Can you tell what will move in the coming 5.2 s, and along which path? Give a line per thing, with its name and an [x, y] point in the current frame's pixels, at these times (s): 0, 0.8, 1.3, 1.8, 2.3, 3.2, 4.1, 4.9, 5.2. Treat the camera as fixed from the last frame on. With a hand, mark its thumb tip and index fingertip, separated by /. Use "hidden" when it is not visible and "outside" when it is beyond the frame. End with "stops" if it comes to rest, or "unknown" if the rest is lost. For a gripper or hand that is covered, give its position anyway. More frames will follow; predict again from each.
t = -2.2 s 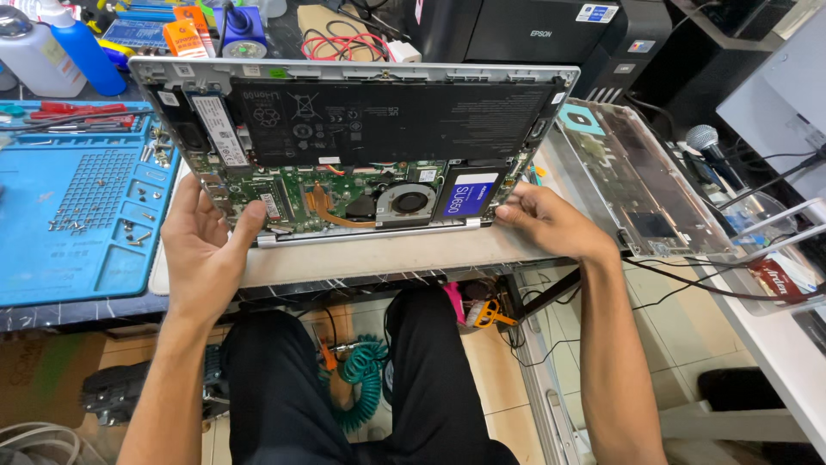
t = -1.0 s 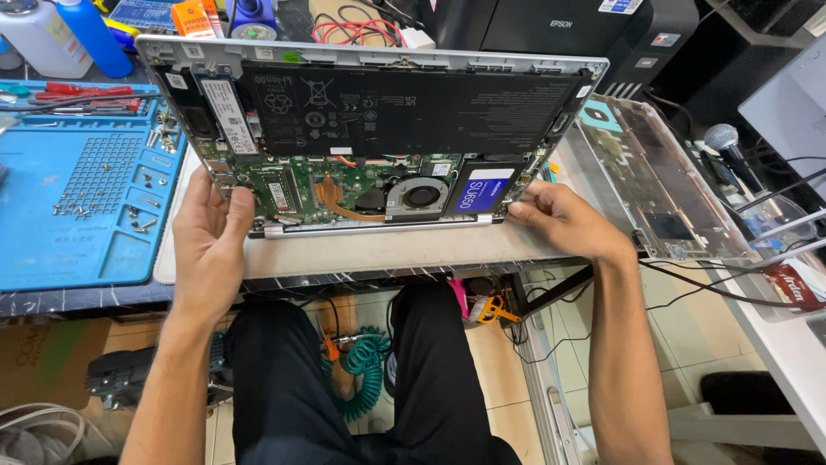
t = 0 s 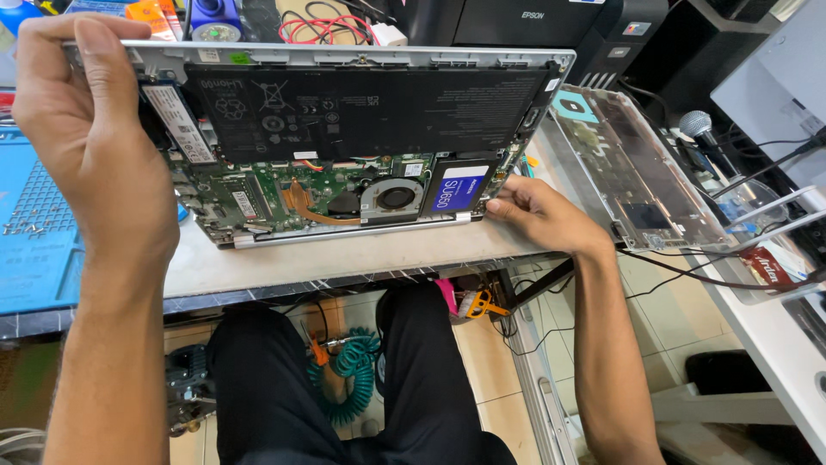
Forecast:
silver Acer laptop: [346, 145] [345, 146] [346, 146] [336, 158] [338, 184] [333, 211] [341, 215] stops
left hand: [88, 29]/[128, 50] [87, 35]/[120, 61] [84, 33]/[119, 59] [72, 67]/[112, 92] [63, 168]/[115, 178] [61, 297]/[150, 263] [57, 281]/[145, 256] stops
right hand: [487, 210]/[476, 217] [487, 210]/[486, 223] [486, 209]/[496, 225] [533, 185]/[503, 183] [525, 162]/[468, 144] [633, 255]/[549, 194] [505, 273]/[571, 243] [570, 226]/[604, 228] [580, 226]/[615, 229]

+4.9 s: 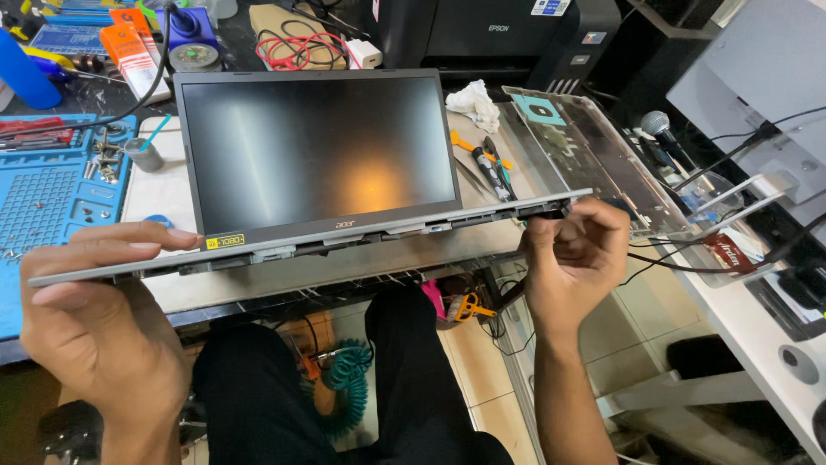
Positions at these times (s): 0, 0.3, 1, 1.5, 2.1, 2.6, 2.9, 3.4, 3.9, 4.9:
left hand: [63, 293]/[139, 268] [57, 296]/[136, 271] [89, 343]/[158, 298] [131, 405]/[190, 333] [221, 276]/[132, 203] [223, 269]/[159, 214] [218, 265]/[157, 214] [92, 391]/[199, 220] [86, 378]/[208, 223] [82, 371]/[209, 227]
right hand: [543, 222]/[574, 222] [552, 222]/[584, 223] [561, 250]/[565, 227] [547, 286]/[527, 262] [492, 265]/[516, 192] [481, 253]/[500, 188] [475, 259]/[482, 191] [569, 283]/[459, 202] [573, 273]/[457, 204] [574, 270]/[454, 204]

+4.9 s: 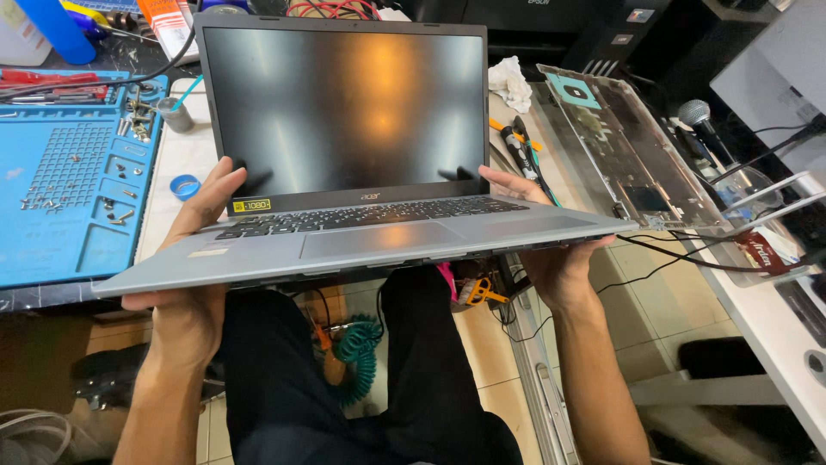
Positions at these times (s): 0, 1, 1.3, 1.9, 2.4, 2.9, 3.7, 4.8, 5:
silver Acer laptop: [361, 196] [361, 196] [360, 196] [358, 171] [356, 166] [360, 192] [363, 198] [363, 157] [368, 164]
left hand: [127, 312]/[241, 187] [129, 315]/[240, 186] [127, 315]/[242, 186] [122, 226]/[250, 185] [123, 212]/[236, 159] [129, 267]/[254, 194] [143, 335]/[266, 230] [120, 182]/[166, 115] [127, 209]/[158, 135]
right hand: [612, 250]/[484, 180] [612, 249]/[485, 181] [612, 248]/[484, 181] [613, 188]/[485, 173] [610, 174]/[486, 156] [615, 217]/[488, 185] [610, 266]/[502, 200] [588, 143]/[520, 136] [591, 168]/[532, 157]

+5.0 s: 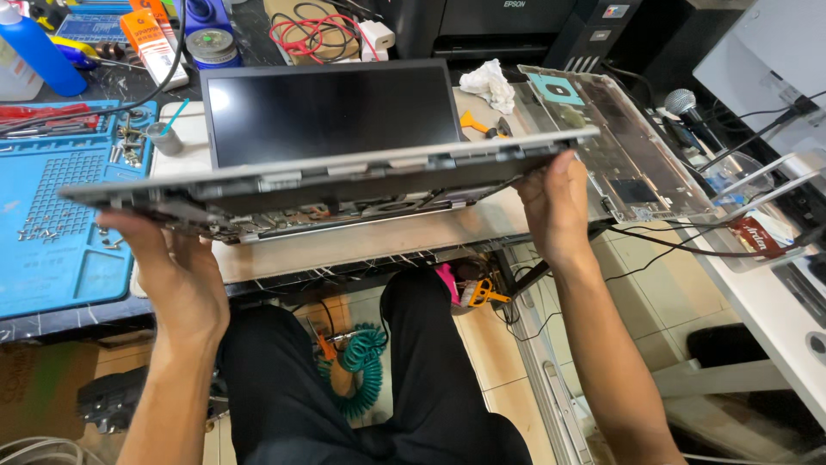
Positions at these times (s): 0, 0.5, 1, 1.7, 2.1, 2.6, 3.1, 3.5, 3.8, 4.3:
silver Acer laptop: [346, 174] [348, 212] [342, 202] [325, 136] stops
left hand: [110, 233]/[142, 159] [238, 282]/[258, 248] [154, 292]/[205, 224] [113, 98]/[134, 137] [115, 102]/[124, 150] [112, 101]/[126, 151] [114, 101]/[126, 164] [112, 101]/[137, 149] [111, 101]/[135, 155] [112, 101]/[140, 150]
right hand: [565, 165]/[510, 158] [585, 288]/[493, 236] [571, 248]/[555, 194] [525, 70]/[499, 57] [515, 121]/[487, 108] [470, 208]/[483, 206] [468, 206]/[460, 186] stops

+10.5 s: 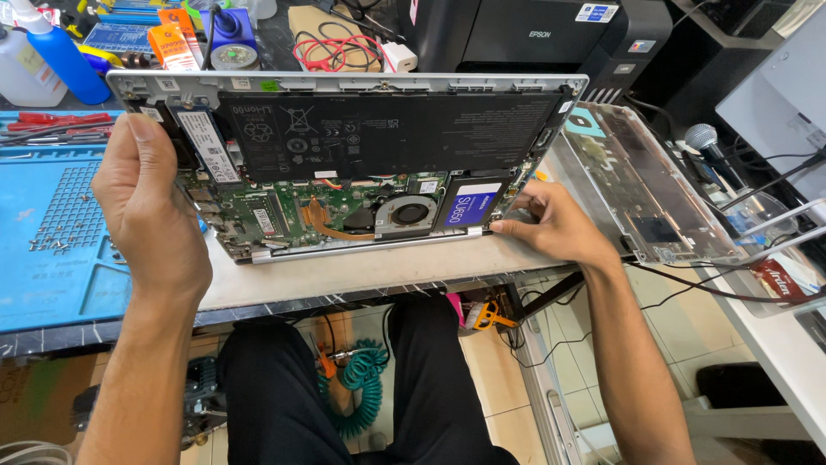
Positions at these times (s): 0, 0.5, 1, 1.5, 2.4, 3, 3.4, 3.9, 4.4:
left hand: [145, 123]/[159, 180] [143, 123]/[156, 182] [144, 123]/[160, 182] [143, 124]/[160, 179] [143, 125]/[161, 180] [145, 124]/[158, 183] [143, 125]/[161, 180] [141, 124]/[153, 184] [149, 123]/[107, 53]
right hand: [490, 234]/[485, 215] [490, 233]/[483, 211] [490, 234]/[481, 208] [490, 232]/[481, 208] [490, 232]/[482, 210] [490, 233]/[483, 209] [490, 232]/[481, 209] [494, 234]/[503, 224] [580, 90]/[584, 49]

